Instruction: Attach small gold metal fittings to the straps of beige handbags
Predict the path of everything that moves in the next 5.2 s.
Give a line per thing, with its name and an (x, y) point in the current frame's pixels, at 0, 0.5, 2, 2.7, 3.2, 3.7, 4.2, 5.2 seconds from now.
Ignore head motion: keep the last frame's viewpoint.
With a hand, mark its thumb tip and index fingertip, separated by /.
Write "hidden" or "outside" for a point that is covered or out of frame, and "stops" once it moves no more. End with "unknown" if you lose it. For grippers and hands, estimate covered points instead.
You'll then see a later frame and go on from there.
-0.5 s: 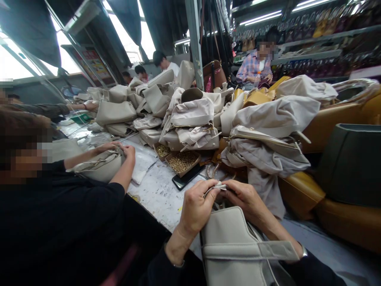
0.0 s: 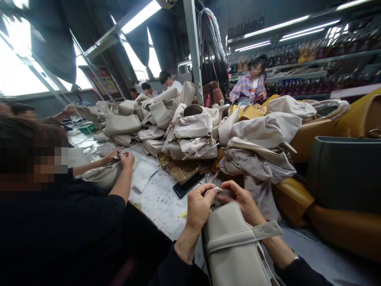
beige handbag: (235, 245) (234, 244) (232, 253) (228, 260) (219, 255) (214, 249) (202, 227) (191, 234)
left hand: (216, 189)/(216, 188) (216, 189)/(218, 188) (216, 199)/(221, 190) (211, 204)/(214, 198) (208, 249)/(211, 249) (204, 279)/outside (196, 251)/(199, 248) (184, 231)/(181, 225)
right hand: (219, 198)/(221, 193) (218, 196)/(222, 193) (224, 199)/(225, 196) (221, 205)/(220, 200) (221, 249)/(214, 240) (221, 283)/(209, 267) (204, 254)/(202, 241) (177, 180)/(179, 179)

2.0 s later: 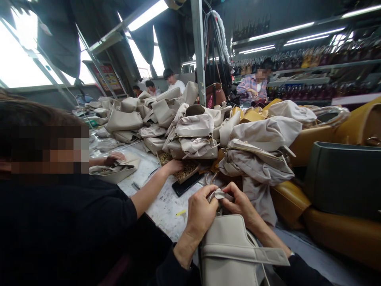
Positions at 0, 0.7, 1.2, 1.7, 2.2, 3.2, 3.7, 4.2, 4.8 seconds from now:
beige handbag: (228, 250) (224, 257) (216, 250) (211, 244) (200, 223) (189, 230) (187, 231) (186, 233) outside
small gold metal fitting: hidden hidden hidden hidden hidden hidden hidden (177, 174) (211, 235)
left hand: (215, 198)/(220, 190) (209, 203)/(212, 196) (205, 245)/(209, 244) (201, 273)/(201, 279) (193, 246)/(197, 243) (183, 227)/(180, 221) (181, 229)/(179, 223) (175, 229)/(173, 225) (201, 270)/(201, 263)
right hand: (222, 199)/(224, 196) (220, 203)/(218, 199) (218, 246)/(212, 236) (217, 276)/(206, 261) (202, 248)/(200, 236) (177, 178)/(178, 177) (178, 177)/(181, 176) (173, 174)/(178, 174) (212, 234)/(213, 242)

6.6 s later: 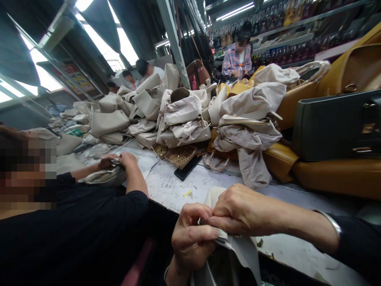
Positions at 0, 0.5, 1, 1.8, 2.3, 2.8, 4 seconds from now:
beige handbag: (231, 258) (232, 256) (235, 255) (229, 253) (235, 262) (218, 248) (224, 220)
left hand: (222, 237)/(217, 238) (221, 233)/(216, 235) (224, 233)/(220, 234) (217, 226)/(213, 228) (225, 232)/(222, 230) (187, 185)/(179, 181) (181, 201)/(171, 189)
right hand: (209, 226)/(230, 231) (223, 222)/(222, 229) (222, 228)/(227, 232) (222, 220)/(219, 225) (221, 227)/(226, 234) (225, 171)/(223, 173) (287, 244)/(280, 229)

